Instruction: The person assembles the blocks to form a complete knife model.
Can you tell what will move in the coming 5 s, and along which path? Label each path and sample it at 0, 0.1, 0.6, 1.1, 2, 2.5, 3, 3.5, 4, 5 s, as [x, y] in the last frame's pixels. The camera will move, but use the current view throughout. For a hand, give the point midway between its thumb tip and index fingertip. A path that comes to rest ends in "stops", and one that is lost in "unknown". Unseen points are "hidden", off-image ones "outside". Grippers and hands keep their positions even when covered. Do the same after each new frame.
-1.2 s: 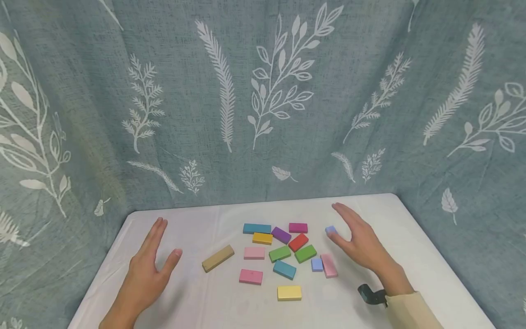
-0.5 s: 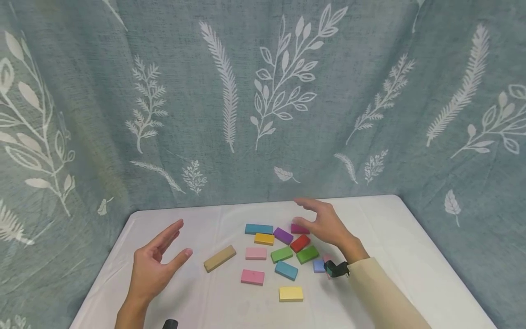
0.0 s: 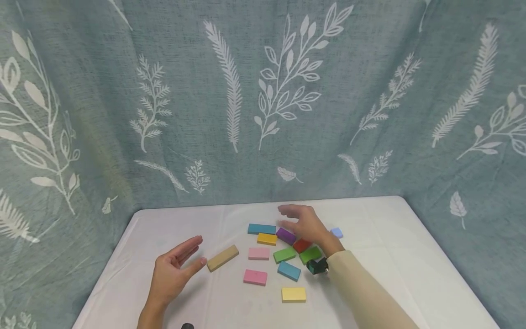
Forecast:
long tan wooden block: [223, 258] [223, 258] [223, 258] [223, 257] [185, 255] [185, 254] [206, 256] [220, 256] stops
long teal block: [262, 229] [262, 229] [262, 229] [262, 229] [234, 246] [227, 257] [249, 258] [258, 256] [254, 257] [253, 257]
green block: [311, 255] [311, 255] [311, 255] [311, 255] [311, 255] [311, 255] [320, 253] [324, 248] stops
left hand: [196, 245] [197, 247] [207, 253] [207, 259] [169, 256] [169, 255] [189, 253] [205, 252] stops
right hand: [268, 215] [266, 217] [259, 223] [259, 223] [235, 240] [228, 252] [247, 254] stops

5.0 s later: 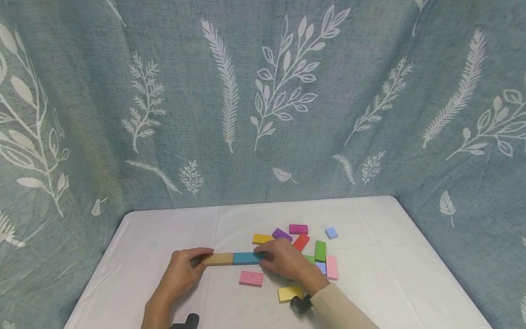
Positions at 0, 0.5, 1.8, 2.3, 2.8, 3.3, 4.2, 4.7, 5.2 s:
green block: [310, 260] hidden hidden hidden hidden hidden [306, 260] [298, 253] [297, 256]
right hand: [247, 255] [266, 249] [271, 251] [269, 254] [268, 253] [268, 253] [297, 257] [292, 249] [290, 252]

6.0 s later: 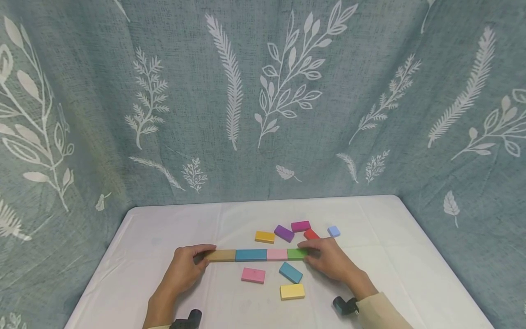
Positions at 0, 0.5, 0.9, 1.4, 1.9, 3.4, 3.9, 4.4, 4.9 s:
green block: hidden hidden hidden [333, 250] [340, 246] [320, 251] stops
right hand: [290, 250] [289, 250] [295, 249] [318, 247] [333, 242] [309, 247] stops

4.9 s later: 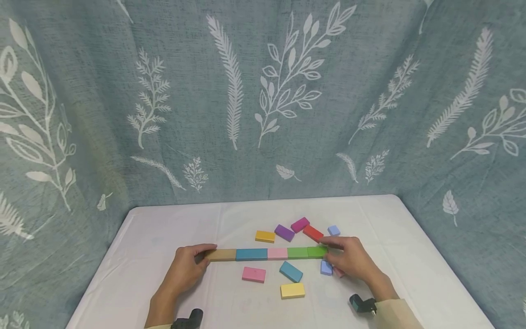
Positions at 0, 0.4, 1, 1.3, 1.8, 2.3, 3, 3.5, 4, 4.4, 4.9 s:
short teal block: [291, 271] [291, 271] [290, 271] [291, 271] [291, 272] [285, 267] [281, 264] [280, 264] [280, 264] [280, 264] hidden
right hand: [309, 247] [301, 253] [283, 267] [284, 266] [282, 267] [277, 262] [272, 259] [271, 259] [271, 258] [269, 259] [257, 268]

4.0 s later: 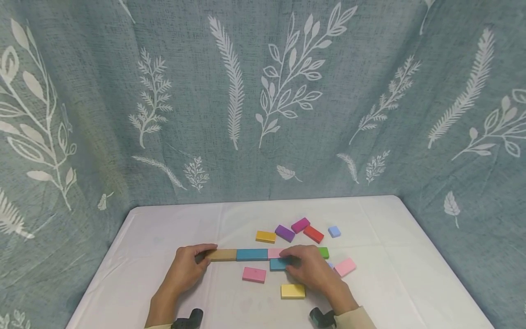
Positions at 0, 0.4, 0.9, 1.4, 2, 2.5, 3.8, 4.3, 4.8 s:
rose pink block: [254, 274] [254, 274] [254, 274] [255, 275] [250, 275] [252, 267] [259, 265] stops
right hand: [271, 259] [269, 260] [257, 268] [252, 271] [245, 270] [245, 260] [250, 261] [279, 265] [311, 277]

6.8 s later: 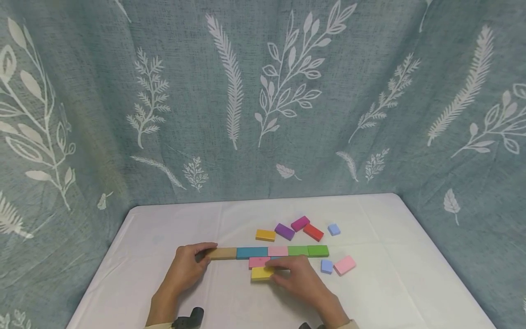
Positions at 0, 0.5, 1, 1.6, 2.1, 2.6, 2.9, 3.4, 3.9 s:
light pink block: [344, 265] [344, 265] [344, 265] [344, 265] [344, 266] [344, 267] [345, 267] [349, 267] [322, 271]
right hand: [258, 268] [255, 268] [254, 268] [255, 265] [298, 250] [330, 255] [334, 260] [340, 261] [314, 264]

